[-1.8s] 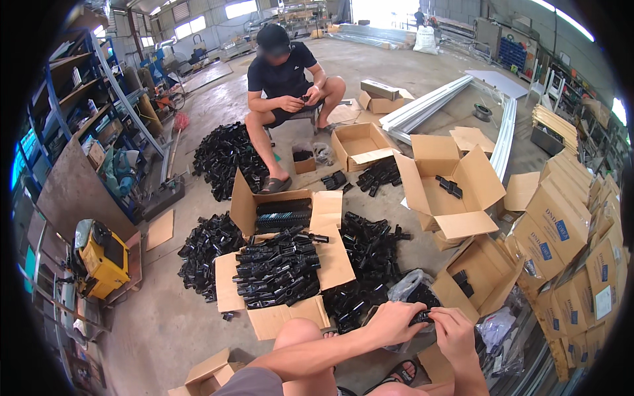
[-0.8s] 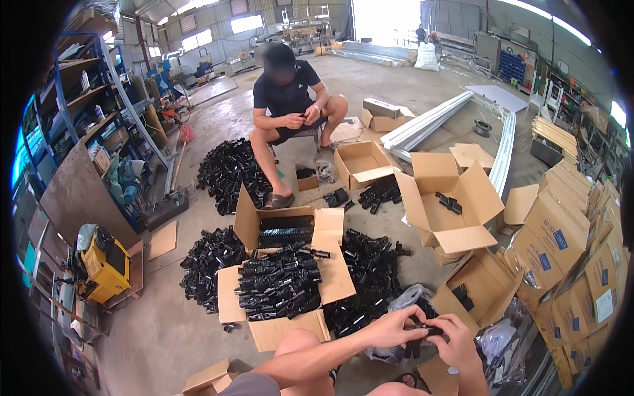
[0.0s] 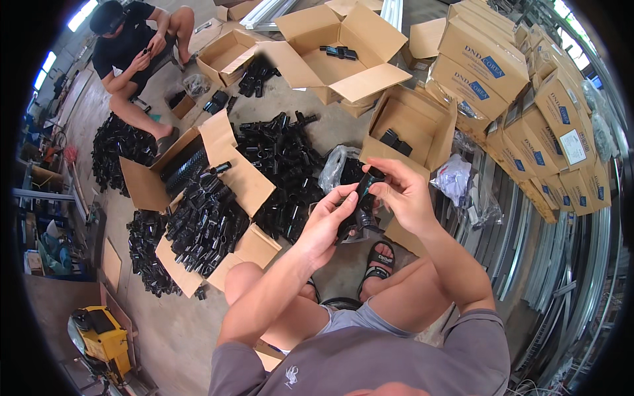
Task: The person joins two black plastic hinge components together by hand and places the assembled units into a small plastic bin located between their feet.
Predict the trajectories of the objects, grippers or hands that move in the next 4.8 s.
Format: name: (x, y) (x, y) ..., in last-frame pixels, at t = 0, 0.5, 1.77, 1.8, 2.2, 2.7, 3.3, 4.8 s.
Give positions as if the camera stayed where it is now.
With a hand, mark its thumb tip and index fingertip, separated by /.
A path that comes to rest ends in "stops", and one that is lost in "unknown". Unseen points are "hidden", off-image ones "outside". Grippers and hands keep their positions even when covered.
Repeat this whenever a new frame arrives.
black T-shaped hinge assembly: (364, 198) (354, 194) (356, 195) (356, 196) (354, 192) (278, 158) (301, 150) (333, 170)
left hand: (354, 192)/(364, 186) (340, 186)/(348, 177) (343, 190)/(351, 182) (343, 190)/(352, 182) (343, 194)/(351, 187) (267, 152)/(278, 148) (292, 150)/(296, 140) (324, 176)/(327, 165)
right hand: (368, 191)/(368, 166) (378, 184)/(379, 180) (374, 180)/(374, 178) (374, 180)/(374, 177) (370, 175)/(370, 171) (347, 224)/(346, 222) (326, 225)/(333, 225) (361, 174)/(360, 165)

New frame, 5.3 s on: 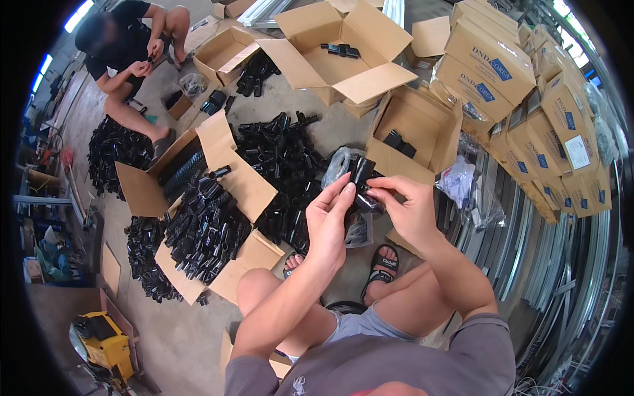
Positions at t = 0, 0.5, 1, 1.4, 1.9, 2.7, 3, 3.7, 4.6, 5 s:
black T-shaped hinge assembly: (361, 184) (360, 182) (366, 186) (366, 186) (367, 187) (367, 186) (366, 186) (367, 187) (384, 197) (375, 211)
left hand: (351, 187)/(352, 176) (356, 188)/(351, 172) (362, 193)/(353, 172) (362, 193)/(353, 171) (364, 194)/(354, 172) (362, 195)/(354, 174) (360, 194)/(352, 175) (361, 194)/(353, 175) (381, 213)/(369, 184) (384, 237)/(374, 224)
right hand: (374, 192)/(372, 184) (375, 191)/(372, 182) (379, 195)/(379, 184) (378, 193)/(376, 183) (379, 190)/(373, 187) (374, 193)/(374, 190) (375, 194)/(376, 191) (375, 192)/(377, 193) (389, 173)/(386, 185) (384, 176)/(381, 195)

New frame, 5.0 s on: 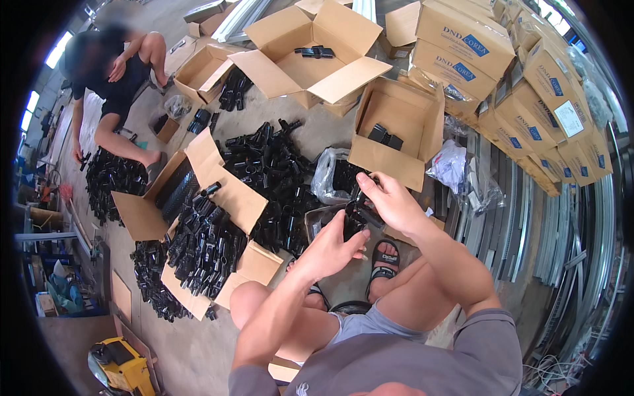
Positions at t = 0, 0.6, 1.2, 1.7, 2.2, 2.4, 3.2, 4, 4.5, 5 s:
black T-shaped hinge assembly: (359, 210) (344, 192) (348, 186) (347, 187) (312, 170) (309, 165) (315, 173) (331, 181) (336, 196) (335, 199)
left hand: (370, 235)/(361, 222) (344, 206)/(348, 202) (348, 221)/(352, 199) (355, 224)/(355, 204) (305, 207)/(294, 177) (296, 201)/(287, 174) (302, 200)/(297, 176) (319, 204)/(316, 181) (335, 218)/(329, 190) (334, 218)/(330, 191)
right hand: (361, 174)/(363, 192) (356, 199)/(349, 196) (364, 195)/(360, 178) (369, 188)/(372, 165) (386, 158)/(377, 159) (368, 188)/(369, 192) (360, 178)/(361, 178) (352, 172)/(349, 163) (344, 205)/(343, 199) (345, 208)/(342, 202)

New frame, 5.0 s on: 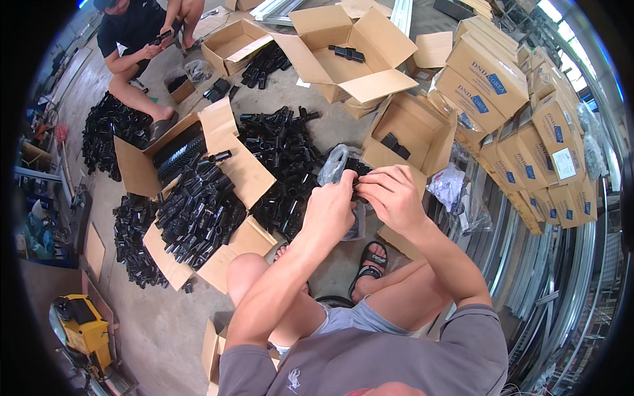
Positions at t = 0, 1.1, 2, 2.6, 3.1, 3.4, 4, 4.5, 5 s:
black T-shaped hinge assembly: (357, 185) (355, 191) (365, 159) (374, 169) (372, 171) (371, 172) (371, 175) (359, 174) (324, 135)
left hand: (350, 204)/(353, 177) (348, 207)/(348, 182) (353, 183)/(349, 160) (350, 181)/(357, 173) (350, 183)/(356, 177) (349, 183)/(356, 177) (353, 185)/(359, 181) (351, 190)/(360, 187) (325, 157)/(332, 149)
right hand: (366, 194)/(365, 188) (364, 198)/(365, 192) (378, 173)/(365, 174) (385, 172)/(388, 179) (383, 173)/(387, 179) (384, 172)/(385, 179) (379, 171)/(385, 184) (397, 155)/(385, 174) (340, 220)/(339, 219)

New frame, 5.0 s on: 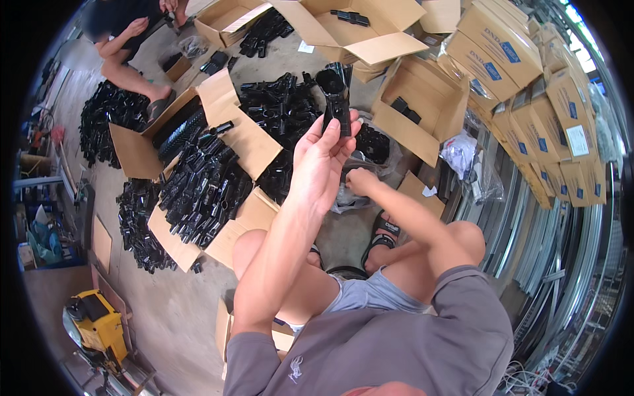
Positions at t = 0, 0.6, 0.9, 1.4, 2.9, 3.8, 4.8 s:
black T-shaped hinge assembly: (336, 96) (326, 86) (327, 91) (343, 96) (382, 98) (386, 100) (392, 105)
left hand: (338, 120)/(345, 111) (330, 117)/(330, 102) (335, 121)/(333, 105) (350, 125)/(353, 110) (381, 127)/(369, 109) (384, 129)/(370, 107) (392, 134)/(382, 112)
right hand: (351, 187)/(349, 186) (340, 196)/(340, 192) (333, 198)/(330, 194) (357, 162)/(359, 158) (392, 122)/(391, 115) (394, 127)/(398, 120) (398, 131)/(404, 123)

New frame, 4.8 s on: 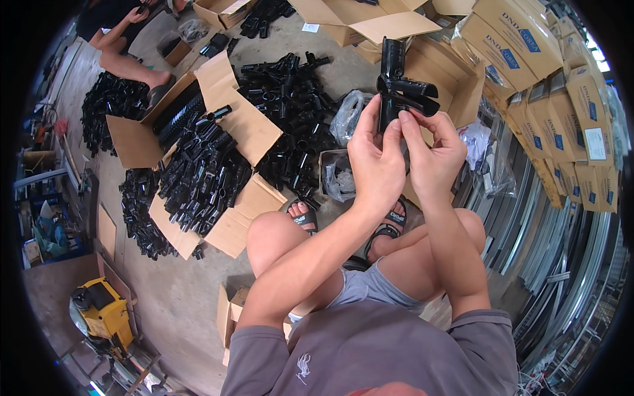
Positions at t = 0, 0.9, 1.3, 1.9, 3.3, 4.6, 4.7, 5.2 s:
black T-shaped hinge assembly: (398, 88) (402, 86) (402, 86) (402, 89) (410, 88) (405, 88) (407, 89) (411, 86)

